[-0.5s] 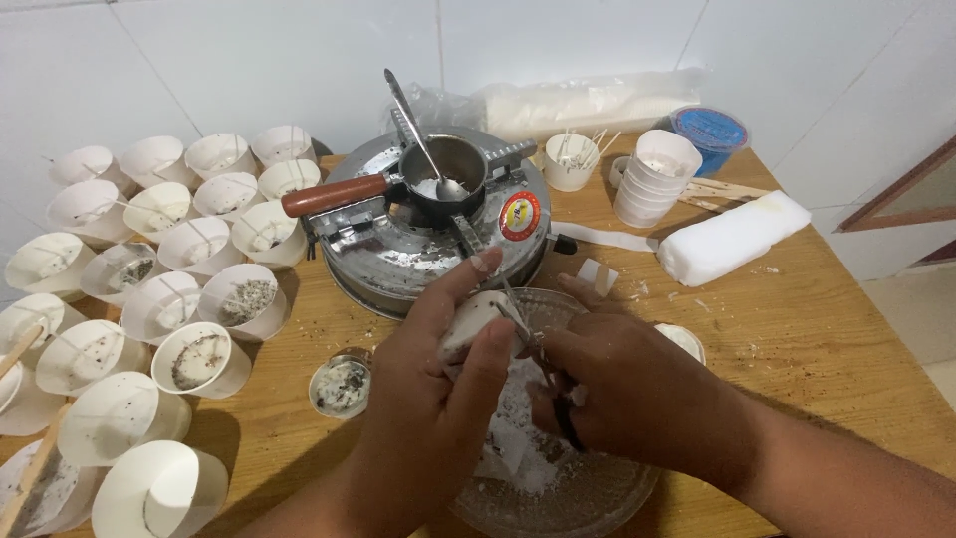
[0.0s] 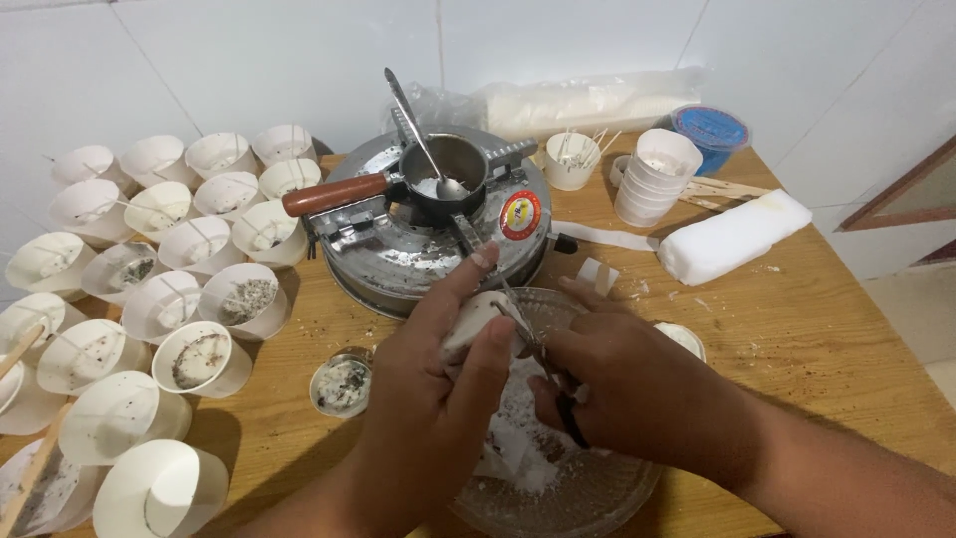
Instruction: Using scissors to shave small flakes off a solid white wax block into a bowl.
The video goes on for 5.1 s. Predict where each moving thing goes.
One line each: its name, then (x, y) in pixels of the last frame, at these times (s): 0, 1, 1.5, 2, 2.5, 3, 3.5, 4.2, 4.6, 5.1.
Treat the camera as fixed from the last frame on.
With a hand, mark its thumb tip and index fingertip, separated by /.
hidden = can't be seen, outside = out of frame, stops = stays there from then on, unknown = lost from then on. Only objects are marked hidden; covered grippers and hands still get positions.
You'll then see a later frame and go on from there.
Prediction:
right hand: (541, 379)/(560, 376) (539, 371)/(520, 345) (531, 406)/(508, 346) (530, 367)/(552, 367) (534, 397)/(516, 353) (526, 371)/(559, 371) (532, 389)/(549, 375) (528, 383)/(558, 374) (523, 369)/(544, 361) (532, 400)/(531, 361)

